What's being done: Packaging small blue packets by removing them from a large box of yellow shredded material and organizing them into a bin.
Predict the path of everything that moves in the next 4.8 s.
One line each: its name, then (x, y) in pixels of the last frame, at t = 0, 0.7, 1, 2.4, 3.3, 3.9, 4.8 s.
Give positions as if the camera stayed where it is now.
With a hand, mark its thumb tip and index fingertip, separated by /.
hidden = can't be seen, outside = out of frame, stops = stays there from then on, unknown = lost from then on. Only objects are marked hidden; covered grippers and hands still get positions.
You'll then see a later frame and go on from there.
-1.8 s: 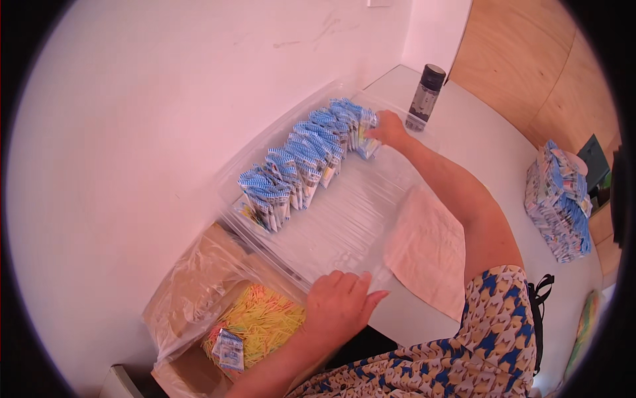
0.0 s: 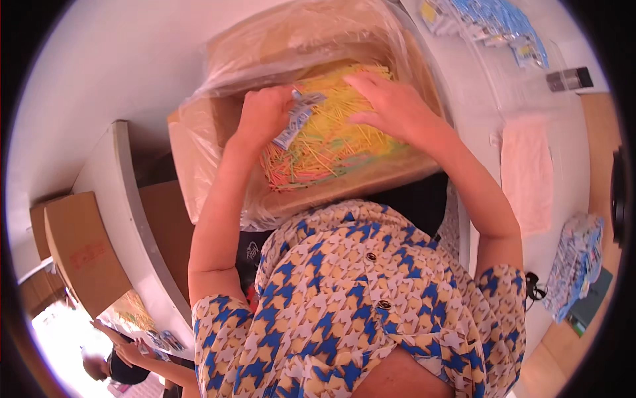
blue and white striped packet: (307, 100) (299, 75) (280, 69) (249, 48) (287, 60) (331, 80) (327, 78)
bunch of yellow sticks: hidden hidden hidden (342, 74) (363, 81) (399, 52) (344, 85)
left hand: (285, 104)/(291, 99) (302, 64)/(306, 68) (294, 58)/(302, 60) (264, 47)/(273, 39) (299, 55)/(308, 52) (337, 82)/(340, 80) (337, 77)/(344, 78)
right hand: (354, 106)/(359, 89) (351, 107)/(360, 99) (358, 101)/(364, 93) (327, 67)/(330, 68) (347, 59)/(351, 67) (386, 27)/(390, 45) (363, 47)/(356, 39)

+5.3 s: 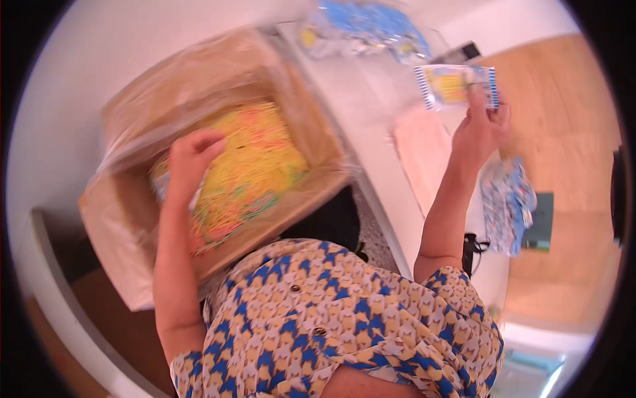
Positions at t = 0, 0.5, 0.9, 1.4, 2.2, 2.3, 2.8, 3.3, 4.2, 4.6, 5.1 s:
blue and white striped packet: (456, 87) (288, 155) (259, 150) (264, 163) (262, 163) (262, 162) (244, 145) (402, 102) (423, 147) stops
blue and white striped packet: (180, 181) (180, 181) (180, 181) (180, 181) (180, 181) (180, 181) (180, 181) (180, 181) (180, 181) (181, 184) (227, 147)
left hand: (222, 147)/(222, 138) (271, 186)/(276, 152) (261, 169)/(263, 157) (266, 177)/(269, 165) (267, 179)/(267, 169) (266, 178)/(266, 167) (244, 168)/(250, 156) (204, 162)/(206, 157) (176, 197)/(162, 170) (158, 185)/(156, 181) (219, 149)/(223, 148)
right hand: (464, 93)/(474, 86) (297, 144)/(297, 130) (275, 121)/(271, 118) (290, 144)/(279, 141) (286, 143)/(279, 140) (286, 140)/(282, 137) (282, 106)/(280, 103) (415, 104)/(413, 94) (436, 111)/(436, 104) (346, 136)/(345, 130) (228, 140)/(235, 137)

